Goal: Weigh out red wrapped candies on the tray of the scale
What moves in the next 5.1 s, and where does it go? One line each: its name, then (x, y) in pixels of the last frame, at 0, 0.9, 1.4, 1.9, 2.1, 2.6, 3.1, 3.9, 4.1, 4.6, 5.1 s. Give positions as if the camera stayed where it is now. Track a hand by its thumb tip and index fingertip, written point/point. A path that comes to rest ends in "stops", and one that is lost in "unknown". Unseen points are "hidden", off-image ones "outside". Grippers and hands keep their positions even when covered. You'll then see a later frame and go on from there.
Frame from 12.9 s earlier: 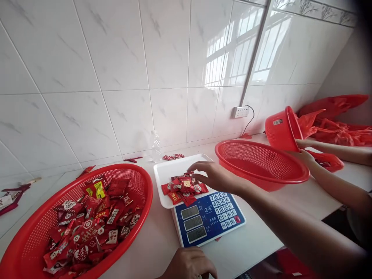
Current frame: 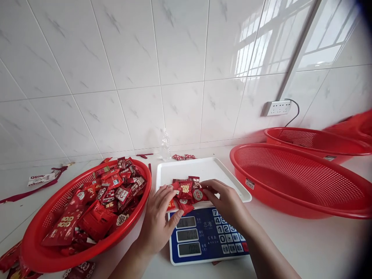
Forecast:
red candy packet with round white label: (199, 195) (207, 191) (208, 190) (207, 184) (204, 184) (191, 212) (187, 221) (190, 223) (191, 219) (169, 213) (185, 224)
red candy packet with round white label: (185, 205) (185, 205) (184, 204) (176, 202) (176, 206) (180, 209) (178, 207) (178, 218) (179, 219) (185, 233) (201, 234)
left hand: (180, 209)/(177, 191) (177, 212)/(186, 209) (176, 210)/(184, 206) (166, 210)/(171, 203) (169, 215)/(171, 212) (175, 214)/(171, 195) (176, 214)/(173, 204) (180, 224)/(184, 204) (185, 227)/(184, 204) (171, 217)/(177, 204) (185, 222)/(196, 230)
right hand: (205, 188)/(199, 188) (215, 184)/(211, 182) (216, 182)/(213, 181) (214, 181)/(212, 174) (213, 184)/(210, 177) (200, 206)/(192, 198) (196, 216)/(187, 205) (191, 211)/(190, 215) (192, 210)/(194, 216) (186, 220)/(192, 223) (194, 211)/(191, 204)

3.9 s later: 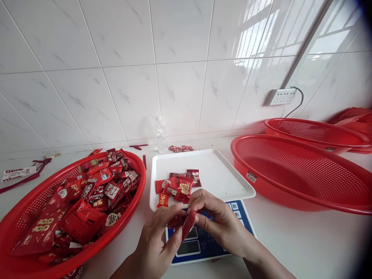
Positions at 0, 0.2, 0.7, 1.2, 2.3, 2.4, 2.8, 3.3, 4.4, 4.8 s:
red candy packet with round white label: (189, 224) (190, 219) (166, 212) (183, 225) (184, 221) (184, 221) (184, 222) (181, 237) (176, 230) (177, 231)
red candy packet with round white label: (176, 219) (177, 220) (184, 236) (202, 239) (197, 226) (197, 226) (197, 228) (200, 246) (194, 232) (195, 232)
left hand: (178, 227)/(184, 207) (184, 230)/(183, 205) (168, 220)/(175, 204) (185, 228)/(197, 235) (193, 230)/(197, 231) (192, 229)/(196, 230) (192, 229)/(198, 230) (207, 255)/(205, 249) (196, 233)/(197, 245) (201, 242)/(195, 246)
right hand: (192, 214)/(191, 218) (193, 213)/(195, 218) (186, 225)/(192, 226) (196, 215)/(191, 205) (196, 208)/(196, 212) (196, 207)/(196, 210) (194, 210)/(196, 214) (187, 225)/(191, 232) (189, 220)/(194, 227) (188, 223)/(192, 228)

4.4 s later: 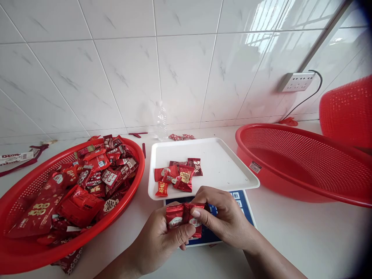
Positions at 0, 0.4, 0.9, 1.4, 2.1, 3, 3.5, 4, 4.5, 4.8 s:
red candy packet with round white label: (176, 219) (176, 219) (175, 217) (175, 218) (176, 220) (182, 212) (183, 203) (181, 213) (186, 209) (186, 212)
red candy packet with round white label: (195, 222) (195, 221) (194, 222) (195, 222) (195, 223) (200, 223) (201, 219) (198, 225) (203, 224) (204, 227)
left hand: (197, 223)/(196, 233) (201, 232)/(195, 234) (196, 219)/(189, 231) (200, 225)/(191, 230) (200, 231)/(197, 228) (192, 218)/(195, 211) (183, 205)/(190, 214) (192, 223)/(194, 221) (185, 213)/(188, 228) (186, 216)/(189, 232)
right hand: (190, 209)/(194, 216) (189, 212)/(192, 217) (190, 205)/(193, 216) (189, 209)/(191, 216) (189, 213)/(193, 219) (195, 200)/(200, 209) (196, 197)/(195, 202) (191, 203)/(197, 213) (198, 198)/(204, 209) (198, 201)/(205, 211)

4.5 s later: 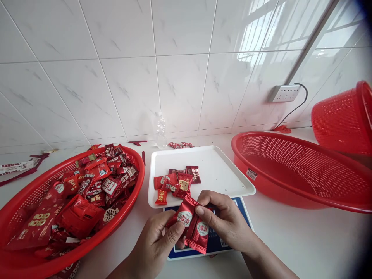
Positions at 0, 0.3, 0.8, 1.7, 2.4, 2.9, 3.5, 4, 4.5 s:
red candy packet with round white label: (184, 216) (185, 219) (179, 229) (131, 196) (126, 197) (134, 199) (136, 201) (135, 198) (133, 198)
red candy packet with round white label: (201, 231) (202, 234) (196, 234) (149, 190) (145, 190) (153, 195) (156, 196) (154, 194) (152, 193)
red candy packet with gold pattern: (183, 185) (183, 185) (183, 185) (183, 185) (193, 183) (199, 182) hidden hidden hidden
left hand: (183, 221)/(186, 236) (185, 223)/(188, 240) (197, 232)/(202, 238) (148, 198)/(151, 194) (145, 198)/(146, 194) (151, 203)/(152, 196) (155, 203)/(155, 199) (153, 201)/(154, 197) (151, 200)/(153, 197)
right hand: (196, 206)/(202, 216) (195, 208)/(203, 218) (186, 223)/(190, 223) (188, 196)/(186, 192) (171, 211)/(171, 198) (200, 189)/(194, 175) (263, 159)/(257, 152) (189, 184)/(183, 173) (249, 152)/(243, 145)

